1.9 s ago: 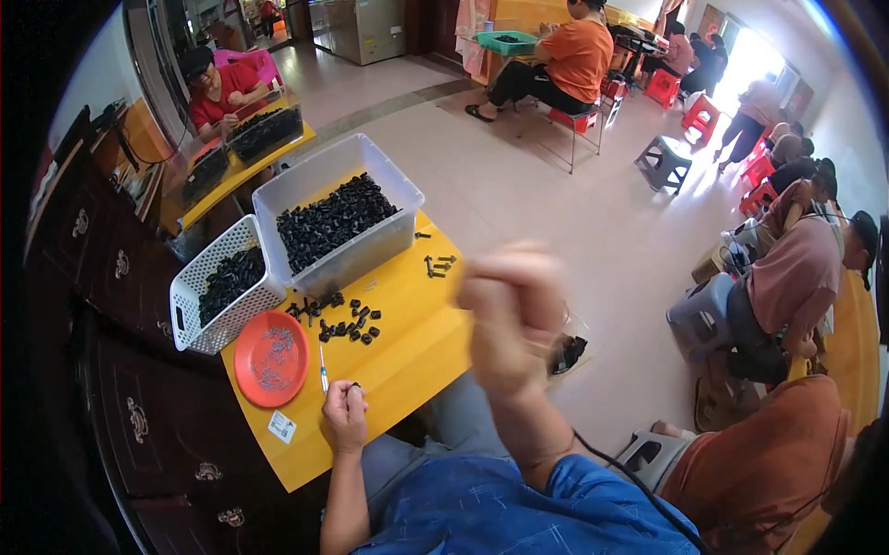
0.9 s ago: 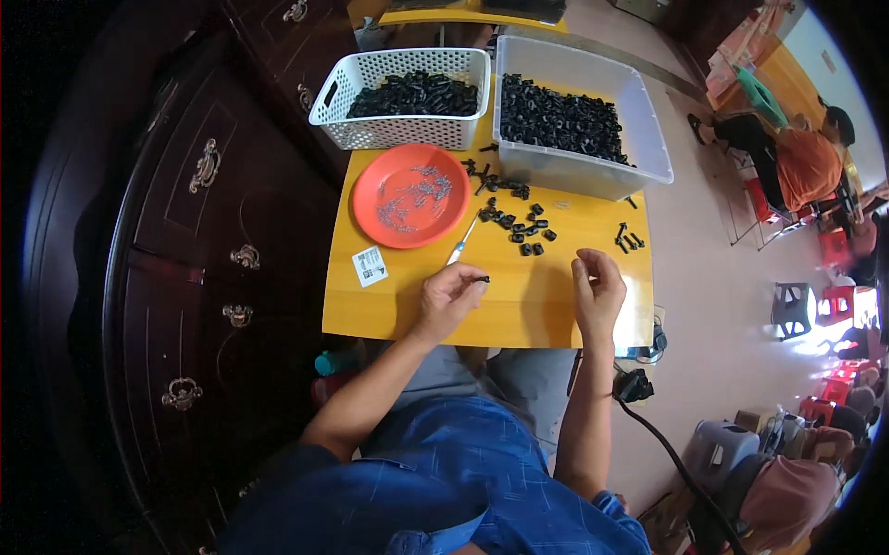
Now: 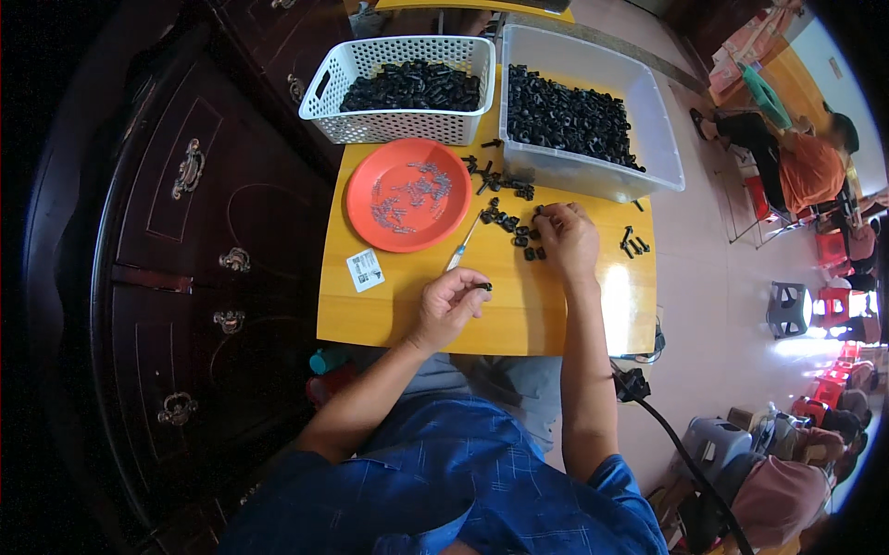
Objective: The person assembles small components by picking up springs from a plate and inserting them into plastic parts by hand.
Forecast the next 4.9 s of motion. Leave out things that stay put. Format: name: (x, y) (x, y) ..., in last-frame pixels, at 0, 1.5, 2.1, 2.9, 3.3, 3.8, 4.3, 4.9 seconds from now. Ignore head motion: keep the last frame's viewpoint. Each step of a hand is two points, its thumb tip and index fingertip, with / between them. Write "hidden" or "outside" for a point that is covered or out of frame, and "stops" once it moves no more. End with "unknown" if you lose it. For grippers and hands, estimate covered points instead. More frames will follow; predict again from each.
black plastic housing: (485, 286) (483, 285) (473, 281) (476, 289) (478, 290) (481, 292) (496, 294) (499, 297)
right hand: (544, 219)/(547, 214) (562, 219)/(566, 219) (565, 243)/(574, 242) (492, 295)/(492, 290) (498, 297)/(501, 292) (500, 302)/(504, 295) (509, 301)/(510, 296) (515, 304)/(516, 302)

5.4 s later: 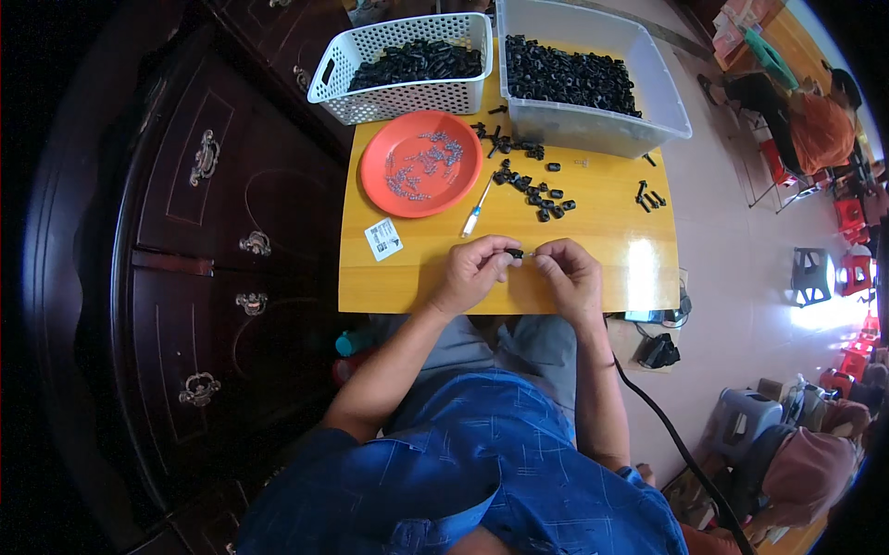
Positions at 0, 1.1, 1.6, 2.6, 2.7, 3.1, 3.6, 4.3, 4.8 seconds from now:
black plastic housing: (514, 253) (485, 233) (489, 237) (509, 247) (509, 248) (509, 249) (510, 250) (516, 255) (516, 247)
left hand: (508, 257)/(517, 249) (477, 236)/(485, 230) (481, 238)/(488, 233) (500, 251)/(506, 246) (500, 251)/(506, 246) (501, 249)/(508, 244) (501, 252)/(509, 247) (511, 260)/(518, 253) (519, 259)/(522, 225)
right hand: (540, 258)/(541, 257) (552, 190)/(548, 182) (552, 170)/(558, 170) (522, 249)/(520, 244) (526, 253)/(522, 247) (523, 256)/(523, 252) (521, 254)/(523, 253) (521, 260)/(520, 260) (521, 252)/(520, 250)

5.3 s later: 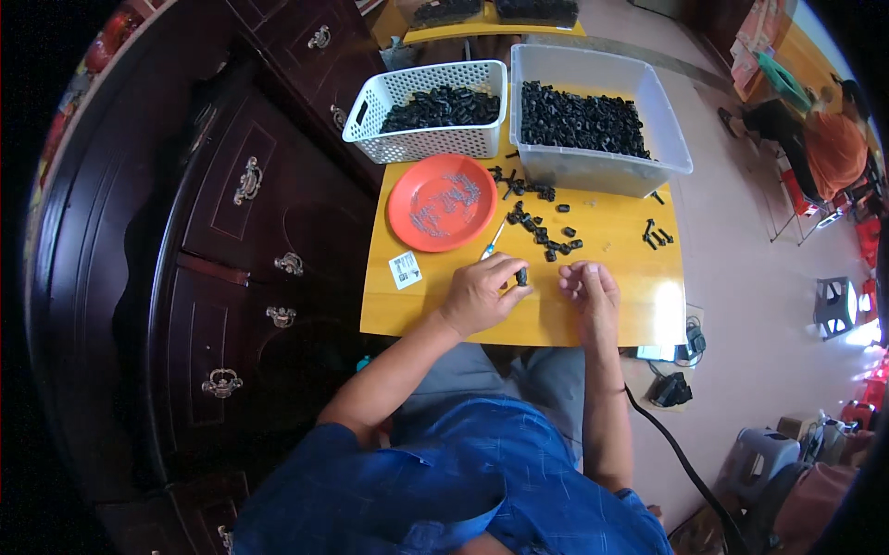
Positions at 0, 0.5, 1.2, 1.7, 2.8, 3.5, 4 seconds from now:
black plastic housing: (575, 244) (575, 244) (577, 252) (544, 297) (531, 283) stops
left hand: (527, 287)/(521, 271) (449, 123)/(439, 104) (521, 292)/(525, 280) (539, 301)/(538, 294) (526, 287)/(527, 280) stops
right hand: (592, 264)/(575, 266) (573, 268)/(567, 270) (581, 254)/(585, 251) (557, 289)/(557, 288) (558, 280)/(559, 282) (550, 288)/(552, 289) (548, 291)/(549, 293)

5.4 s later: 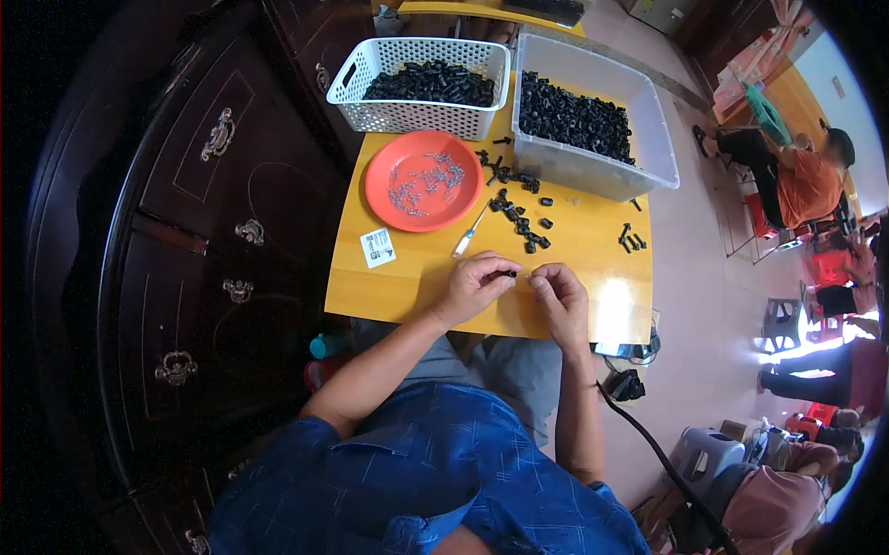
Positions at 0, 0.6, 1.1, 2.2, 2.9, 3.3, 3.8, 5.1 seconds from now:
black plastic pin: hidden hidden hidden hidden hidden (525, 245) (517, 272) hidden
right hand: (535, 280)/(535, 277) (525, 289)/(529, 288) (525, 287)/(528, 288) (541, 247)/(540, 255) (523, 210)/(529, 204) (529, 247)/(530, 244) (522, 278)/(519, 267) (518, 288)/(521, 288)

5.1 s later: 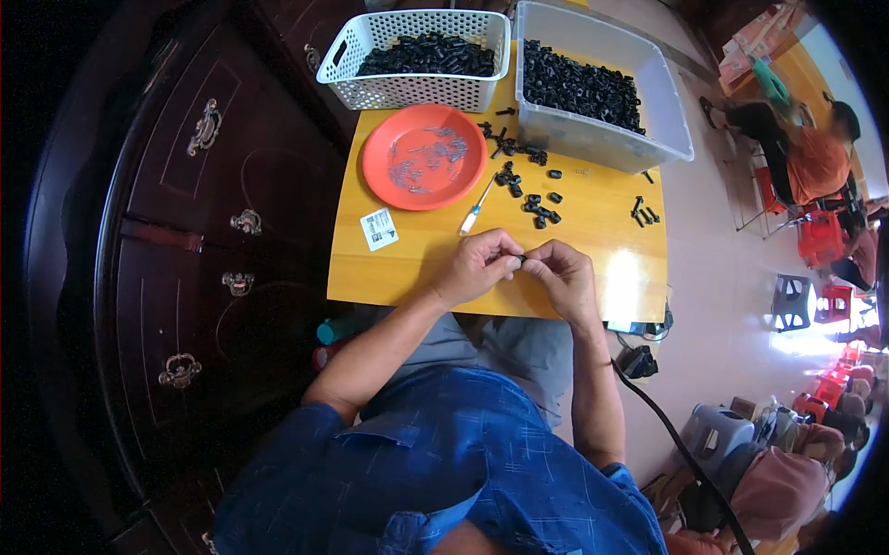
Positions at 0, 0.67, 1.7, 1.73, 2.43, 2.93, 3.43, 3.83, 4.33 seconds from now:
black plastic housing: (521, 259) (518, 256) (503, 250) (505, 251) (500, 55) hidden hidden hidden hidden
black plastic housing: (554, 218) (554, 218) (554, 218) (554, 218) (554, 218) (554, 218) (561, 225) (522, 254) (516, 248)
left hand: (517, 263)/(520, 256) (521, 265)/(526, 236) (512, 261)/(514, 239) (511, 262)/(514, 240) (520, 258)/(521, 248) (517, 256)/(521, 250) (517, 256)/(520, 248) (522, 260)/(522, 249) (519, 257)/(517, 243)
right hand: (528, 265)/(531, 265) (531, 250)/(518, 255) (531, 245)/(520, 263) (530, 245)/(520, 264) (514, 81)/(514, 75) (562, 222)/(564, 212) (563, 228)/(567, 226) (530, 250)/(531, 252) (537, 231)/(537, 234)

